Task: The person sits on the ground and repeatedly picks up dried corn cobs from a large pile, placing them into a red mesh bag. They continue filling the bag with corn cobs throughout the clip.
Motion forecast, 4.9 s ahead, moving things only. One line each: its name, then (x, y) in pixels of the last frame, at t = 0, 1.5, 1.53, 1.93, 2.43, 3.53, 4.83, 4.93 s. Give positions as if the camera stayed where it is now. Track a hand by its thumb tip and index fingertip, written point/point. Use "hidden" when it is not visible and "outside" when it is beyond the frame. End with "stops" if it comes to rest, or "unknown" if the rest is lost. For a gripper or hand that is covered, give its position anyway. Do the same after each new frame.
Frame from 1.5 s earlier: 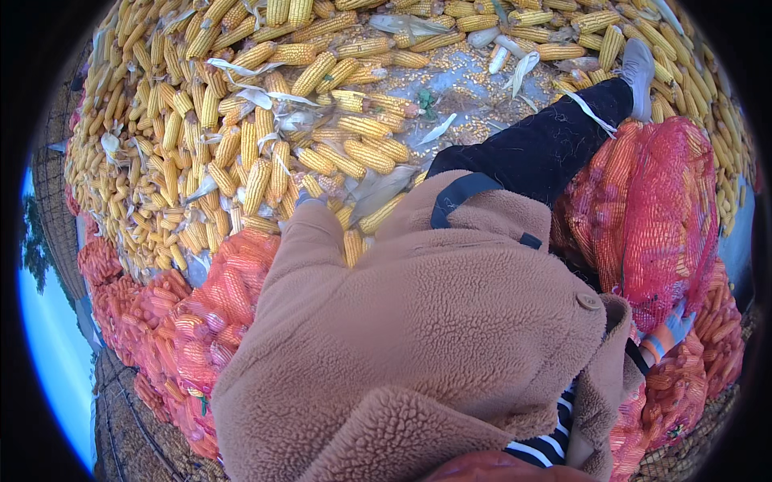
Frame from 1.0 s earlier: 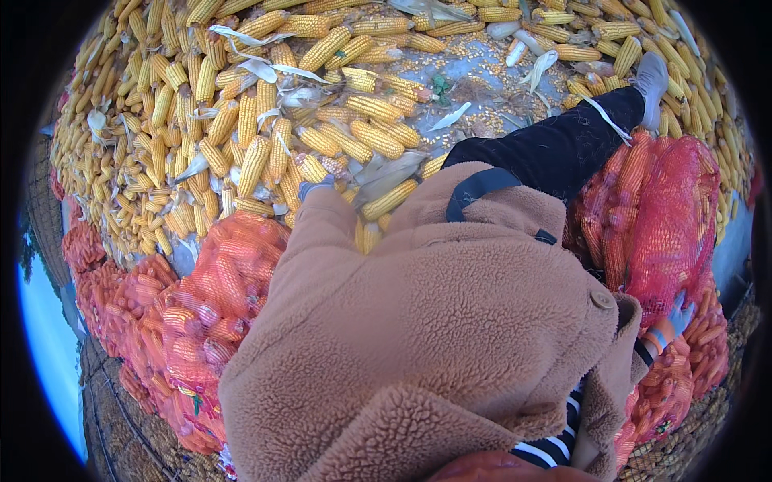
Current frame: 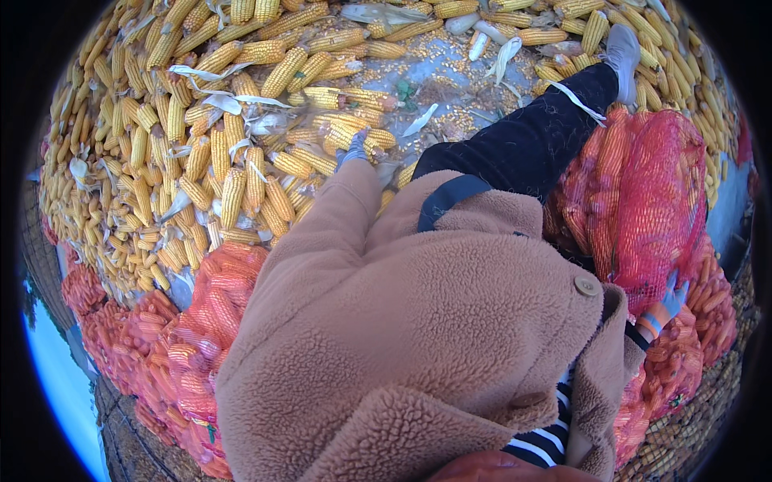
red mesh bag: (637, 202) (653, 231) (652, 231) (656, 240) (665, 228) (636, 212) (637, 225) (637, 226)
handful of yellow corn cobs: (359, 140) (690, 235) (683, 235) (668, 222) (668, 222) hidden hidden hidden
pair of yellow corn cobs: hidden hidden hidden hidden hidden (343, 125) (376, 106) (376, 108)
left hand: (365, 131)/(347, 145) (695, 241)/(692, 222) (690, 242)/(686, 224) (667, 199)/(672, 150) (664, 150)/(679, 145) (345, 130)/(345, 116) (386, 127)/(390, 97) (386, 127)/(391, 98)
right hand: (666, 278)/(678, 265) (693, 300)/(689, 288) (693, 300)/(690, 288) (681, 311)/(687, 306) (699, 317)/(698, 302) (700, 301)/(694, 293) (685, 319)/(699, 300) (687, 316)/(700, 297)

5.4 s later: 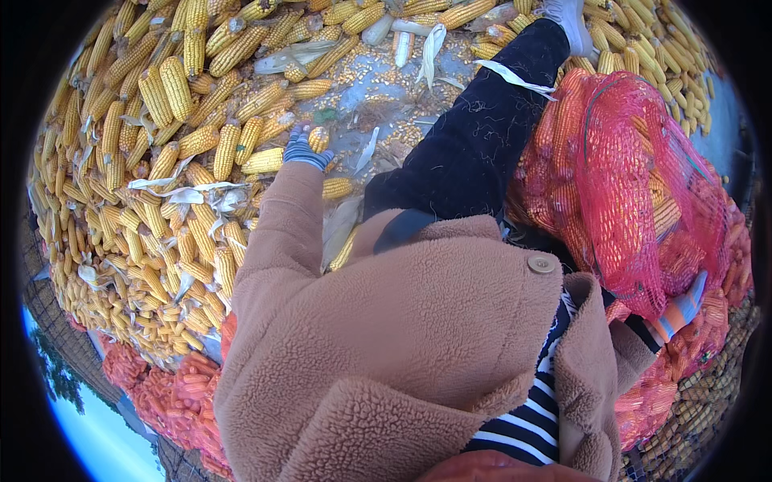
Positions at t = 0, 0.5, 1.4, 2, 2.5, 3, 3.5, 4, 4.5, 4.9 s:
red mesh bag: (621, 187) (626, 191) (636, 216) (639, 211) (657, 211) (653, 218) (658, 218) (618, 185) (616, 174) (621, 177)
pair of yellow corn cobs: (317, 140) (361, 91) (643, 182) (642, 189) (642, 189) (656, 187) (636, 144) hidden hidden hidden
left hand: (333, 147)/(310, 125) (252, 142)/outside (664, 173)/(653, 133) (633, 159)/(627, 138) (672, 121)/(672, 104) (635, 174)/(653, 154) (658, 120)/(655, 105) (482, 150)/(490, 132) (281, 243)/(271, 241) (296, 232)/(291, 234)
right hand: (690, 286)/(704, 268) (691, 287)/(696, 275) (692, 284)/(693, 272) (679, 280)/(693, 274) (699, 279)/(700, 267) (703, 300)/(704, 284) (702, 298)/(701, 286) (685, 275)/(683, 257) (692, 268)/(685, 254) (687, 267)/(694, 253)

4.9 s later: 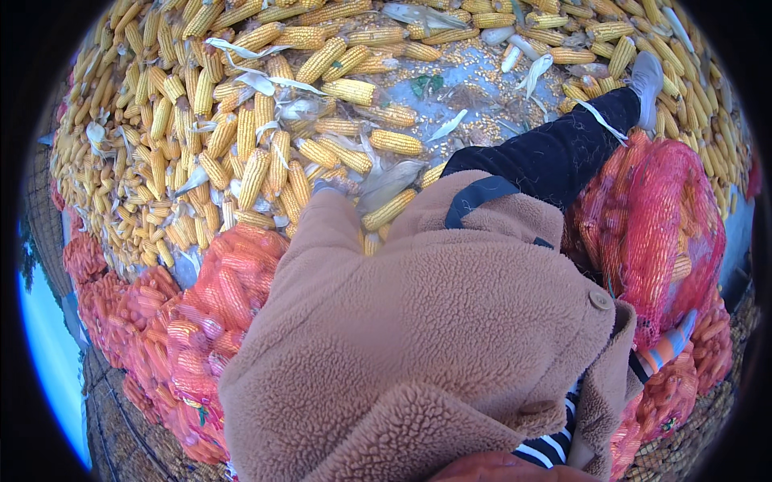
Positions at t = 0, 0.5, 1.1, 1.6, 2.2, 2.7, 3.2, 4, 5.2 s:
red mesh bag: (649, 231) (648, 232) (646, 235) (652, 239) (655, 240) (641, 234) (642, 235) (643, 237) (666, 252)
handful of yellow corn cobs: (332, 181) (330, 174) (313, 148) (470, 63) (677, 248) hidden hidden hidden hidden
pair of yellow corn cobs: hidden hidden hidden hidden hidden (342, 154) (396, 145) (411, 130) (678, 256)
left hand: (336, 176)/(327, 177) (342, 157)/(339, 161) (329, 158)/(312, 158) (468, 72)/(470, 59) (671, 209)/(666, 217) (341, 140)/(341, 141) (394, 143)/(394, 140) (410, 128)/(402, 102) (666, 245)/(671, 208)
right hand: (686, 318)/(693, 310) (691, 311)/(693, 305) (695, 313)/(696, 308) (690, 320)/(691, 311) (684, 326)/(689, 317) (685, 320)/(690, 312) (692, 317)/(692, 310) (679, 323)/(692, 311) (689, 338)/(689, 327)

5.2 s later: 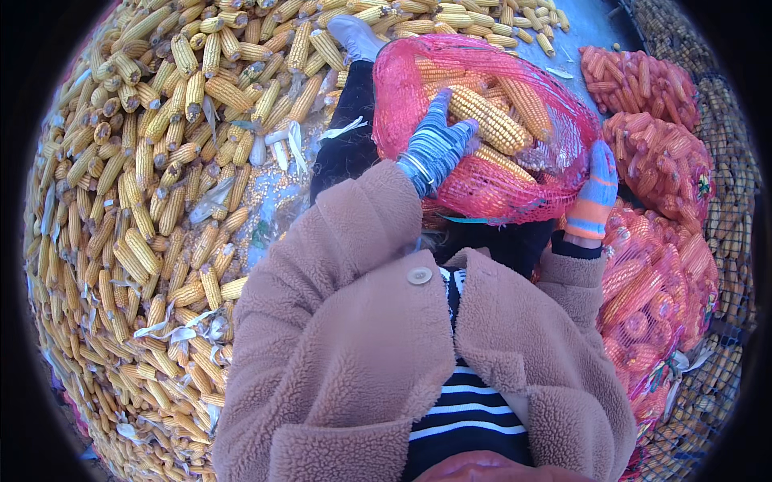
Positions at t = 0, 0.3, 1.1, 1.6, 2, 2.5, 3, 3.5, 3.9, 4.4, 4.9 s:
red mesh bag: (485, 133) (476, 126) (462, 133) (474, 132) (480, 132) (473, 131) (469, 138) (460, 136) (479, 132) (492, 136) (500, 136)
pair of corn cobs, one pale and broken: (234, 288) (234, 288) (234, 288) (241, 284) (237, 259) (245, 286) (266, 276) (283, 267) (247, 228) (485, 86) (494, 105)
left hand: (475, 131)/(450, 99) (466, 146)/(463, 109) (252, 278)/(244, 292) (253, 269)/(256, 286) (263, 267)/(235, 266) (248, 290)/(227, 287) (265, 274)/(244, 270) (294, 286)/(270, 269) (257, 228)/(239, 219) (507, 108)/(490, 64) (450, 69)/(436, 31)
right hand: (597, 148)/(589, 138) (572, 150)/(577, 136) (539, 136)/(544, 122) (549, 134)/(555, 121) (561, 136)/(561, 120) (558, 137)/(551, 119) (552, 136)/(553, 121) (543, 138)/(546, 123) (595, 138)/(584, 126) (591, 152)/(594, 132) (596, 140)/(590, 127)

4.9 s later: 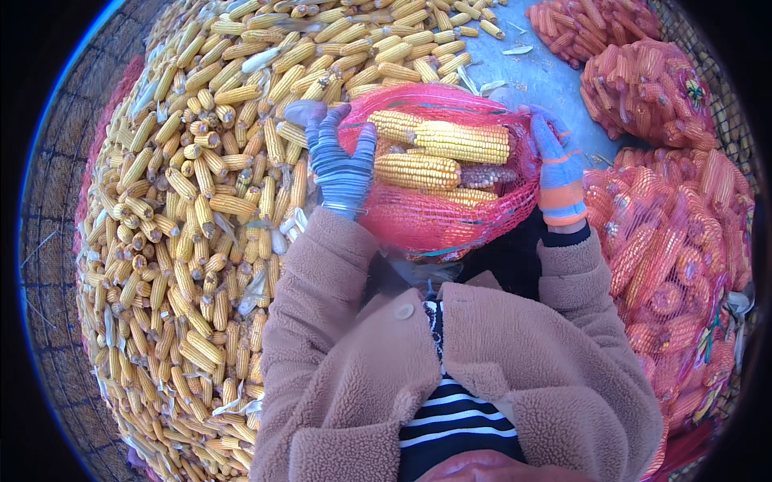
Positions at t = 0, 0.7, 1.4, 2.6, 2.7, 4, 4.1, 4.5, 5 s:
red mesh bag: (437, 171) (411, 147) (412, 156) (422, 170) (422, 167) (430, 164) (433, 162) (444, 153) (445, 150)
pair of corn cobs, one pale and broken: (449, 137) (449, 137) (449, 137) (435, 134) (434, 132) hidden hidden hidden hidden
pair of yellow corn cobs: (331, 312) (331, 312) (331, 312) (331, 312) (331, 312) (331, 312) (334, 305) (337, 301) (262, 361)
left hand: (370, 131)/(338, 107) (291, 42)/(288, 36) (374, 159)/(311, 152) (449, 174)/(430, 123) (455, 166)/(429, 116) (321, 326)/(315, 323) (333, 318)/(324, 314) (345, 301)/(326, 305) (254, 352)/(261, 365)
right hand: (535, 122)/(525, 111) (518, 93)/(508, 82) (518, 101)/(511, 90) (530, 121)/(521, 103) (531, 119)/(523, 102) (494, 123)/(487, 107) (498, 123)/(487, 107) (501, 123)/(493, 110) (502, 114)/(491, 98)

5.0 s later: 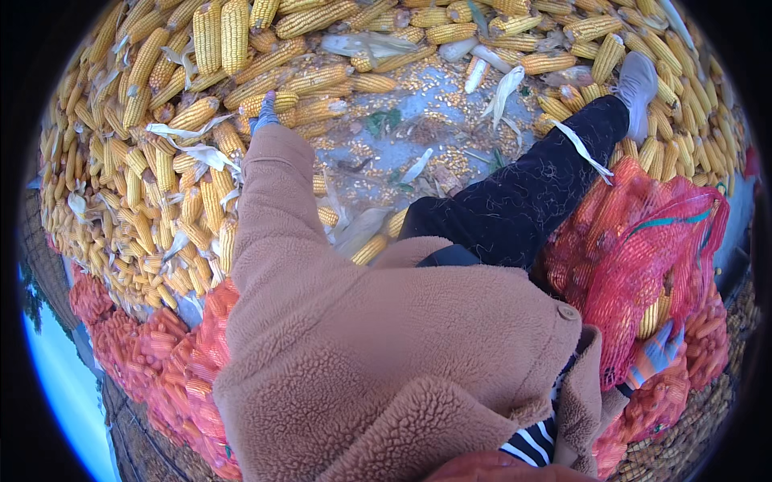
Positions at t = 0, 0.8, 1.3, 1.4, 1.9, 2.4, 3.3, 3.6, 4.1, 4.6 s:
red mesh bag: (633, 259) (638, 261) (658, 305) (655, 296) (655, 296) (633, 255) (635, 266) stops
pair of yellow corn cobs: (268, 106) (362, 117) (694, 278) (694, 292) (669, 287) stops
handful of yellow corn cobs: hidden hidden hidden hidden hidden hidden (328, 112) (325, 82) (329, 119) (343, 136)
left hand: (273, 90)/(259, 106) (360, 101)/(352, 102) (674, 356)/(708, 282) (684, 357)/(710, 296) (673, 268)/(697, 243) (404, 107)/(397, 99) (337, 130)/(323, 105) (340, 103)/(335, 74) (352, 137)/(343, 117) (361, 165)/(341, 140)
right hand: (665, 326)/(676, 316) (666, 330)/(674, 324) (673, 371)/(671, 365) (673, 372)/(673, 362) (673, 379)/(668, 375) (661, 349)/(673, 347) (666, 348)/(677, 338) stops

